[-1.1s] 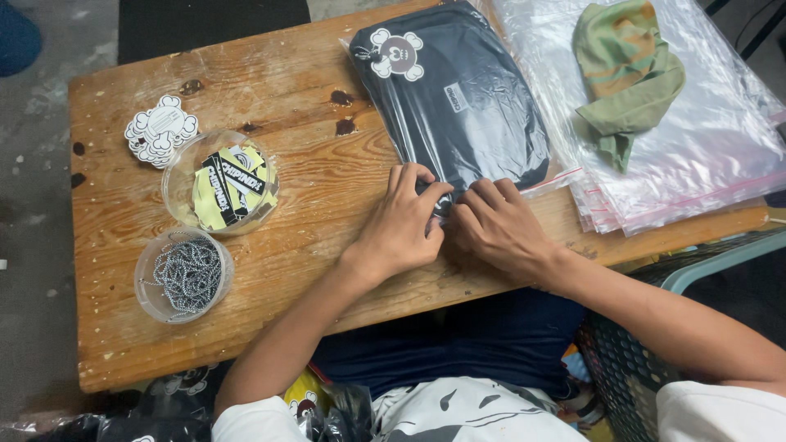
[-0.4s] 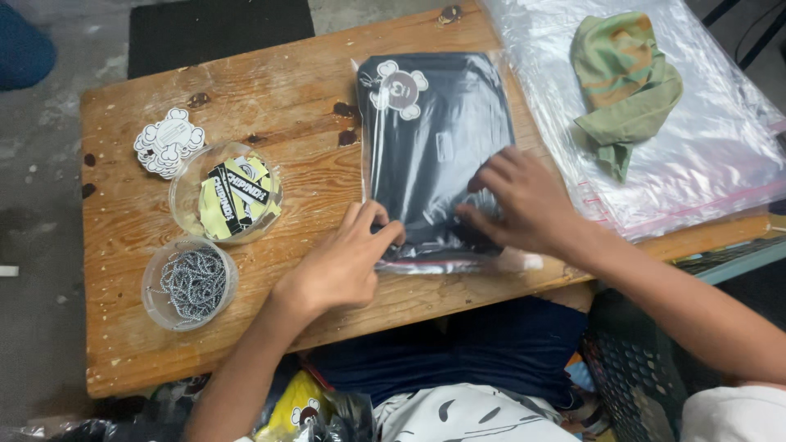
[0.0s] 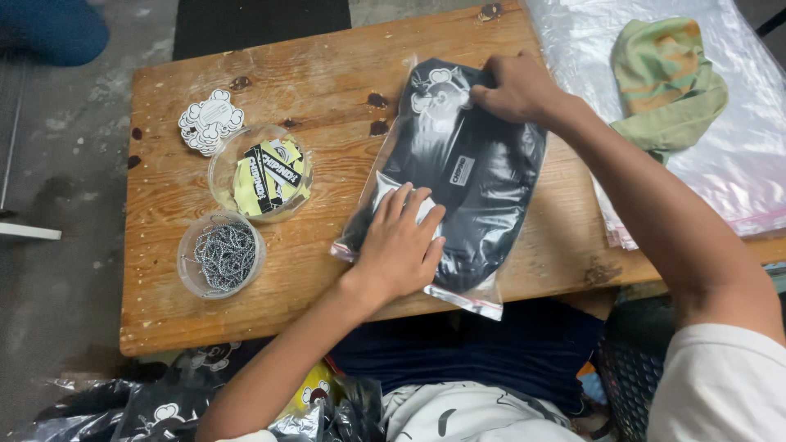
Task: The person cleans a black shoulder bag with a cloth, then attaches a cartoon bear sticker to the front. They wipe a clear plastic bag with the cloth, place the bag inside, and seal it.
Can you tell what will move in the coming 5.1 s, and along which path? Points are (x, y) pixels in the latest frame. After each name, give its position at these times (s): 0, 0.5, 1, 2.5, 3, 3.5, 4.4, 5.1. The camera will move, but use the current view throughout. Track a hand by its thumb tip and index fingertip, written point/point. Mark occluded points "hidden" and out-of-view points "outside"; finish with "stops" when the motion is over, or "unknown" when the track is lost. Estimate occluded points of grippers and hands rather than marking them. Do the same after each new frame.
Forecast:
black shoulder bag in clear plastic zip bag: (452, 182) (538, 187) (479, 202) (471, 198) (477, 205) (476, 206) (484, 228) (482, 227)
left hand: (441, 239)/(440, 211) (517, 224)/(532, 191) (464, 189)/(471, 161) (479, 225)/(484, 204) (471, 235)/(478, 223) (471, 235)/(479, 226) (403, 175)/(401, 179) (403, 167)/(407, 165)
right hand: (475, 89)/(488, 84) (602, 127)/(613, 129) (459, 220)/(483, 144) (505, 185)/(498, 163) (386, 145)/(400, 149) (401, 148)/(412, 153) (401, 154)/(407, 157) (397, 148)/(403, 152)

